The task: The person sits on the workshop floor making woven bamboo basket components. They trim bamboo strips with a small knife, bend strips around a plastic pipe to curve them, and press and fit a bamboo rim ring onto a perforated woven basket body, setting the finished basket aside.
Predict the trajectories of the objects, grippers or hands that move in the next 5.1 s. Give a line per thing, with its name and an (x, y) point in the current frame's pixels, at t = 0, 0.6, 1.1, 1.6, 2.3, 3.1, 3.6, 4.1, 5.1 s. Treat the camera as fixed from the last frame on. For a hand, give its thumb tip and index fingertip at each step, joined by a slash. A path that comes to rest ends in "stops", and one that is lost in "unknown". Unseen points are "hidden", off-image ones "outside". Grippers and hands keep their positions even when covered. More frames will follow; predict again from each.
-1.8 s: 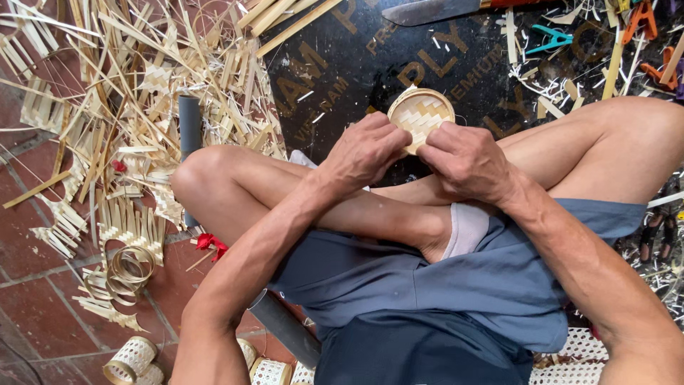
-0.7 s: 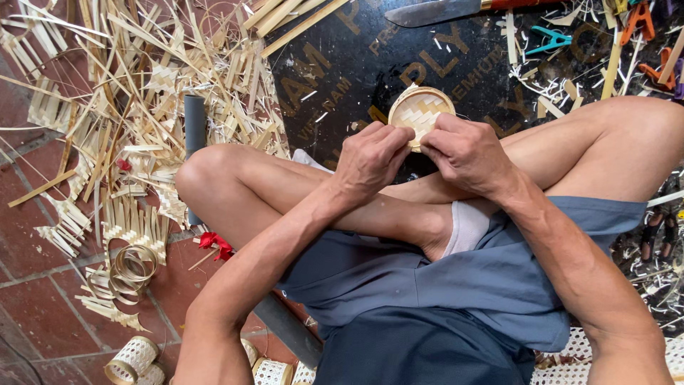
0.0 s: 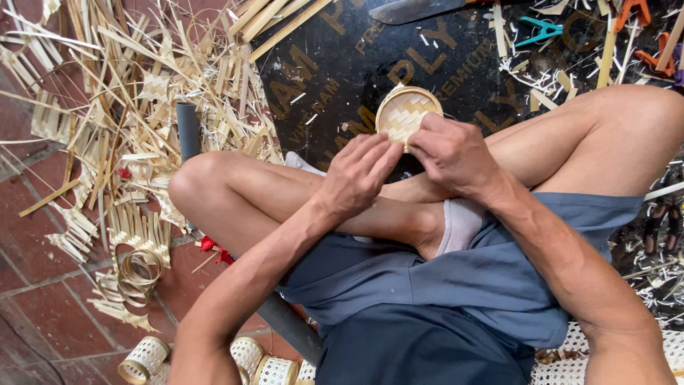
left hand: (391, 161)/(399, 140) (410, 158)/(408, 153) (411, 160)/(407, 154) (403, 157)/(403, 151) (410, 152)/(407, 150) (402, 158)/(405, 153) (390, 170)/(401, 148) (383, 151)/(387, 134) (382, 127)/(383, 116)
right hand: (411, 149)/(414, 145) (419, 150)/(433, 141) (428, 150)/(433, 139) (421, 146)/(428, 135) (417, 145)/(432, 141) (420, 142)/(429, 140) (418, 138)/(430, 131) (435, 115)/(442, 103) (436, 112)/(437, 102)

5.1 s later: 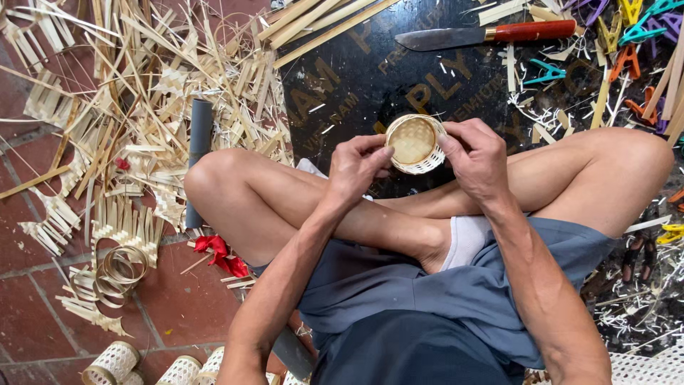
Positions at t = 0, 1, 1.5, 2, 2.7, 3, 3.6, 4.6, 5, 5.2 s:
small woven bamboo basket: (416, 143) (418, 150) (419, 149) (424, 153) (428, 144) (432, 141) (446, 127) (448, 128) (424, 134) (421, 134)
grey plastic pipe: (199, 154) (199, 154) (199, 154) (199, 154) (199, 154) (199, 154) (199, 154) (341, 144) (466, 136) (466, 142)
left hand: (389, 147)/(390, 137) (395, 130)/(405, 104) (399, 133)/(410, 115) (406, 133)/(406, 129) (410, 124)/(408, 121) (417, 125)/(409, 125) (422, 113)/(418, 114) (420, 118)/(417, 120) (404, 122)/(403, 117) (404, 122)/(402, 116)
right hand: (441, 138)/(442, 129) (432, 127)/(425, 119) (436, 124)/(429, 114) (423, 134)/(426, 123) (448, 131)/(449, 129) (450, 139)/(451, 120) (459, 91)/(468, 79) unknown

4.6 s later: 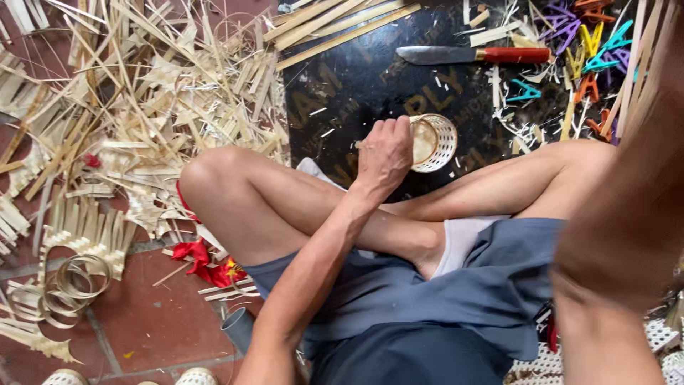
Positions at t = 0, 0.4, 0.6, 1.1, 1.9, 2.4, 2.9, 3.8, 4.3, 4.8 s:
small woven bamboo basket: (430, 142) (422, 148) (421, 147) (421, 145) (426, 146) (424, 153) (423, 150) (428, 156) stops
grey plastic pipe: (344, 148) (473, 142) (471, 149) (473, 151) (468, 171) (479, 149) (479, 149) (479, 169) (563, 180) (500, 175)
left hand: (405, 132)/(402, 134) (390, 135)/(389, 130) (390, 135)/(388, 129) (391, 136)/(389, 134) (398, 132)/(394, 133) (391, 139)/(389, 135) (391, 134)/(391, 133) (394, 138)/(394, 137) (389, 135)/(389, 134) (390, 149)/(389, 143)

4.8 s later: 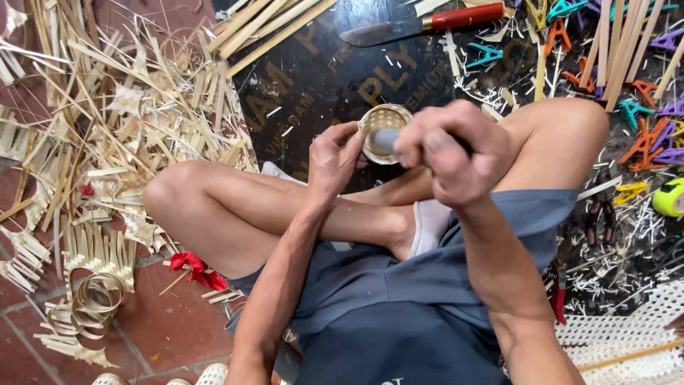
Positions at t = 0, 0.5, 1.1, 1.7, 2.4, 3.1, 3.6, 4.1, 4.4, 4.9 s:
small woven bamboo basket: (386, 134) (384, 135) (322, 98) (354, 103) (361, 109) stops
grey plastic pipe: (408, 142) (412, 134) (386, 34) (375, 74) (375, 74) (375, 74) (375, 74) (371, 70) outside (380, 192)
thin bamboo strip: hidden hidden hidden hidden hidden hidden (641, 38) (639, 83) outside (506, 198)
left hand: (362, 129)/(362, 123) (358, 135)/(360, 130) (333, 129)/(320, 135) (342, 103)/(342, 99) (334, 109)/(338, 106) (259, 140)/(258, 134) (268, 112)/(267, 106) (411, 67)/(404, 67) (436, 48)/outside (367, 175)/(391, 190)
right hand: (442, 127)/(431, 135) (453, 128)/(441, 136) outside (397, 81)/(395, 79) (423, 82)/(421, 80) (614, 44)/(629, 44) (632, 66)/(628, 70) (598, 121)/(607, 114) (600, 140)/(604, 138) (447, 188)/(438, 183)

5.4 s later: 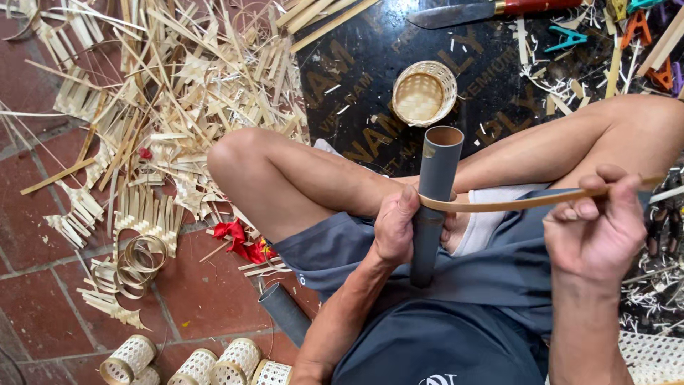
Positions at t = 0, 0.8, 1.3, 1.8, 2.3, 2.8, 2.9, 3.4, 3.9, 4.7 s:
grey plastic pipe: (433, 205) (399, 192) (393, 203) (426, 199) (435, 196) (475, 263) (475, 260) (477, 242) (433, 197) (470, 224)
thin bamboo strip: (540, 201) outside hidden hidden hidden hidden hidden hidden hidden hidden
glossy golden bamboo strip: hidden hidden hidden outside (578, 230) (480, 177) (480, 186) (478, 236) (495, 174) (473, 213)
left hand: (403, 187)/(447, 196) (370, 160)/(403, 162) (364, 171)/(402, 171) (421, 170)/(435, 173) (418, 177)/(439, 189) (472, 256)/(483, 248) (470, 219)/(483, 200) (448, 213)/(489, 249) (469, 204)/(484, 167) (451, 201)/(481, 224)
right hand: (639, 195)/(613, 193) (389, 46)/(377, 39) outside (676, 116)/(676, 107) (554, 217)/(541, 213) (463, 134)/(448, 140) (452, 183)/(454, 175) (561, 196)/(532, 200) (485, 208)/(501, 193) (489, 203)/(503, 159)

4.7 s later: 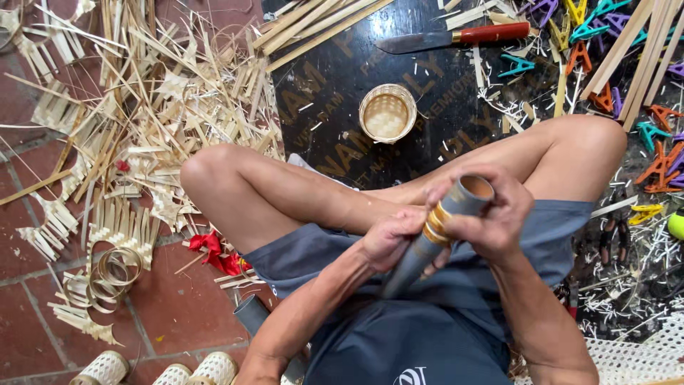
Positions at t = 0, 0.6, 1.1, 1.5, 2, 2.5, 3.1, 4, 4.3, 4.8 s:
grey plastic pipe: (435, 235) (278, 125) (208, 137) stops
glossy golden bamboo strip: (437, 225) (357, 157) (443, 151) (349, 180) (362, 209) (366, 206) (345, 212) (328, 218) (330, 221) (362, 234)
dark metal cutting pliers: (613, 237) (613, 237) (613, 237) (616, 246) (618, 255) (534, 241) (425, 237) (405, 251) (407, 257) (450, 238)
left hand: (419, 214)/(447, 235) (302, 143)/(285, 101) (229, 115)/(212, 107) (337, 194)/(340, 180) (381, 223)/(389, 215) (403, 206)/(408, 196) (392, 222)/(390, 216) (367, 240)/(362, 240) (375, 246)/(367, 243) (296, 206)/(318, 211)
right hand: (450, 216)/(462, 175) (375, 171)/(381, 155) (483, 135)/(471, 125) (360, 210)/(357, 195) (599, 252)/(634, 249) (525, 264)/(530, 244) (420, 257)/(423, 250) (401, 273)/(407, 263) (408, 275)/(406, 278) (436, 257)/(433, 246)

